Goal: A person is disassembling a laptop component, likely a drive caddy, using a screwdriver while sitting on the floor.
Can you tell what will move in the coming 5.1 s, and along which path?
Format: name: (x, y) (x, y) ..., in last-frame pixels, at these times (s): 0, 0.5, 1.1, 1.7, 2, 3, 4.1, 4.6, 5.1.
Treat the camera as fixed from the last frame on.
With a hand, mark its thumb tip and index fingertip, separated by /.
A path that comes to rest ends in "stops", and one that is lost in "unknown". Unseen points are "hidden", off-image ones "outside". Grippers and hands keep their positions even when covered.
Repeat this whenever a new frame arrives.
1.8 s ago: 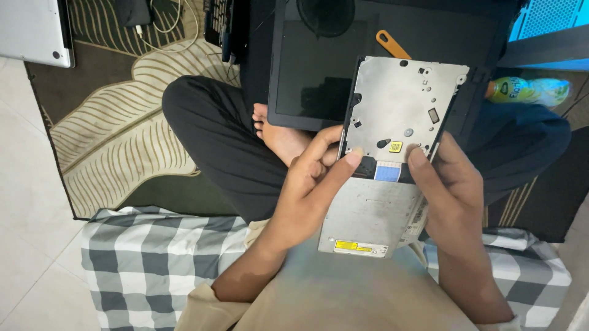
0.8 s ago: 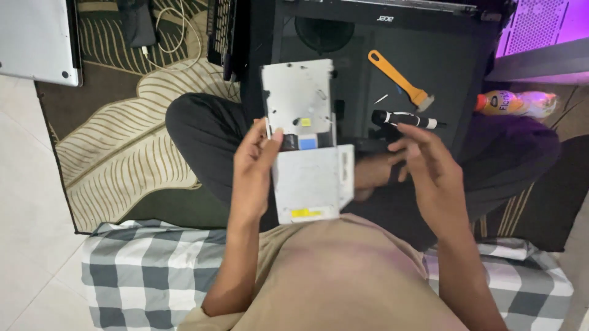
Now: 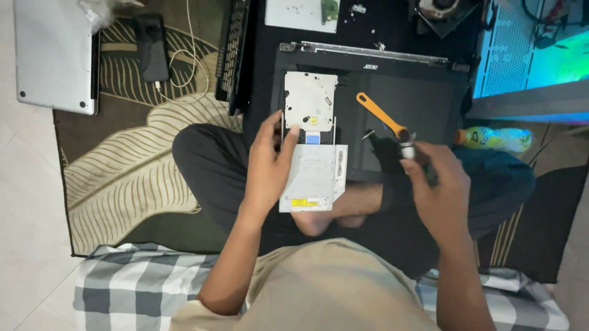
black and white screwdriver: (406, 145) (393, 29) outside (380, 11) outside (437, 127) (448, 201) (400, 174) (368, 110)
left hand: (296, 129)/(285, 113) (308, 138)/(283, 108) (304, 134)/(278, 106) (292, 132)/(289, 121) (292, 135)/(292, 125) (344, 175)/(338, 149) (341, 189)/(354, 190) (337, 180)/(343, 172) (321, 119)/(325, 96)
right hand: (408, 157)/(411, 145) (368, 33)/outside outside (361, 14)/outside outside (407, 130)/(505, 101) (396, 196)/(442, 187) (375, 170)/(441, 163) (352, 115)/(392, 98)

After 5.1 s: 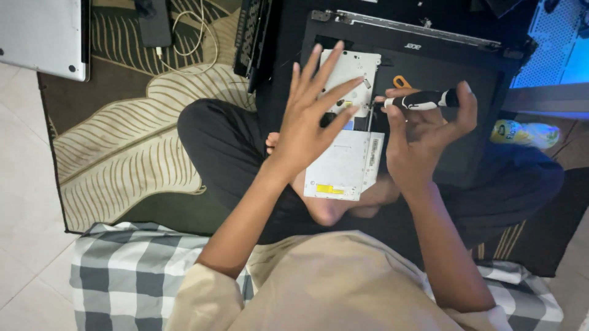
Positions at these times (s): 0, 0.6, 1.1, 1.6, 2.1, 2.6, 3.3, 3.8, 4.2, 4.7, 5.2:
black and white screwdriver: (418, 101) (400, 100) (387, 102) (386, 105) (385, 99) (390, 99) (386, 100) (388, 102) (386, 104) (387, 103) outside
right hand: (395, 105)/(456, 89) (382, 107)/(426, 87) (378, 110)/(405, 91) (363, 111)/(402, 93) (377, 112)/(399, 93) (370, 110)/(386, 100) (375, 111)/(403, 84) (366, 109)/(391, 102) (374, 112)/(403, 95) (380, 112)/(418, 91) outside

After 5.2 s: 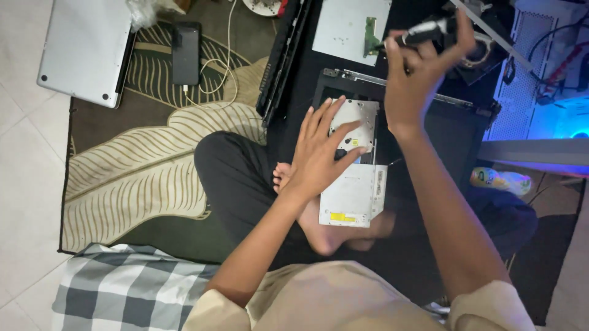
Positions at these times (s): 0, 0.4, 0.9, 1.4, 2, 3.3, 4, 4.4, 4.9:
black and white screwdriver: (419, 34) (387, 12) (418, 94) (411, 127) (408, 127) (372, 141) (357, 141) (364, 138) (360, 141)
left hand: (366, 146)/(363, 123) (363, 145)/(359, 122) (353, 137)/(352, 114) (352, 142)/(357, 137) (349, 139)/(354, 136) (342, 136)/(348, 116) stops
right hand: (392, 41)/(457, 18) (366, 20)/outside (392, 94)/(456, 74) (387, 130)/(451, 113) (381, 131)/(447, 116) (360, 147)/(394, 134) (346, 151)/(368, 128) (350, 151)/(373, 128) (342, 150)/(358, 135)

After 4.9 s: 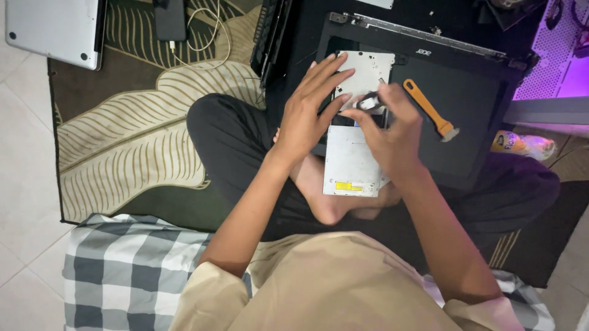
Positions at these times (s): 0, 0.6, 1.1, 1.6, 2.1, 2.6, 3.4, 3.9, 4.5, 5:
black and white screwdriver: (369, 102) (368, 104) (366, 100) (369, 101) (366, 100) (371, 103) (421, 119) (422, 116) stops
left hand: (347, 96)/(354, 70) (347, 97)/(352, 67) (347, 97)/(353, 67) (349, 97)/(353, 67) (347, 95)/(353, 67) (349, 96)/(352, 68) (363, 106)/(363, 68) (349, 94)/(361, 67) (357, 107)/(362, 70) (364, 94)/(366, 66)
right hand: (348, 113)/(368, 94) (353, 111)/(363, 98) (358, 113)/(379, 88) (351, 112)/(380, 91) (358, 110)/(381, 85) (355, 111)/(386, 97) (400, 121)/(455, 104) (401, 119)/(456, 99) (401, 119)/(454, 98) (401, 118)/(454, 94)

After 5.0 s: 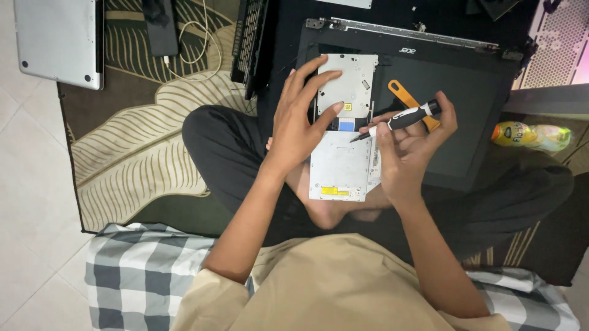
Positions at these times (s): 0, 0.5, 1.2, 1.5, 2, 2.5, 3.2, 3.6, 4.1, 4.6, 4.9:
black and white screwdriver: (402, 120) (402, 121) (402, 121) (402, 124) (403, 122) (401, 124) (439, 216) (435, 229) (439, 226) (416, 247) (419, 225)
left hand: (341, 102)/(340, 73) (337, 91)/(338, 73) (348, 73)/(351, 29) (334, 85)/(333, 35) outside outside (349, 191)/(339, 178) (352, 194)/(337, 190) (358, 198)/(341, 191) (352, 195)/(340, 192) (353, 192)/(341, 186)
right hand: (380, 124)/(430, 98) (382, 125)/(436, 97) (379, 128)/(430, 99) (380, 130)/(430, 101) (384, 129)/(431, 99) (381, 133)/(429, 100) (411, 206)/(489, 221) (408, 215)/(487, 236) (411, 218)/(495, 231) (391, 234)/(461, 268) (385, 205)/(459, 242)

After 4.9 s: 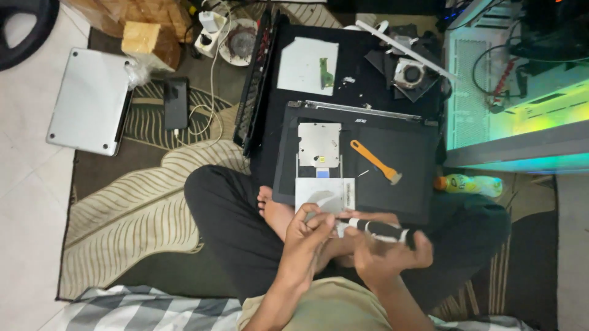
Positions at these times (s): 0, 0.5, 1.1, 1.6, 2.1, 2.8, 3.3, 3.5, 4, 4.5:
black and white screwdriver: (379, 230) (371, 117) (358, 109) (355, 109) (394, 128) (416, 182) (373, 188) (385, 179) (362, 108) (358, 109)
left hand: (330, 217)/(320, 214) (322, 161)/(322, 144) (325, 160)/(327, 139) (325, 160)/(327, 139) (331, 166)/(328, 146) (339, 190)/(346, 190) (335, 190)/(341, 189) (334, 187)/(337, 181) (321, 155)/(310, 125) (322, 155)/(309, 124)
right hand: (355, 222)/(404, 232) (358, 127)/(398, 101) (350, 118)/(376, 92) (347, 118)/(372, 93) (377, 130)/(427, 109) (389, 178)/(462, 167) (353, 203)/(395, 178) (364, 184)/(417, 165) (351, 118)/(375, 95) (347, 118)/(369, 93)

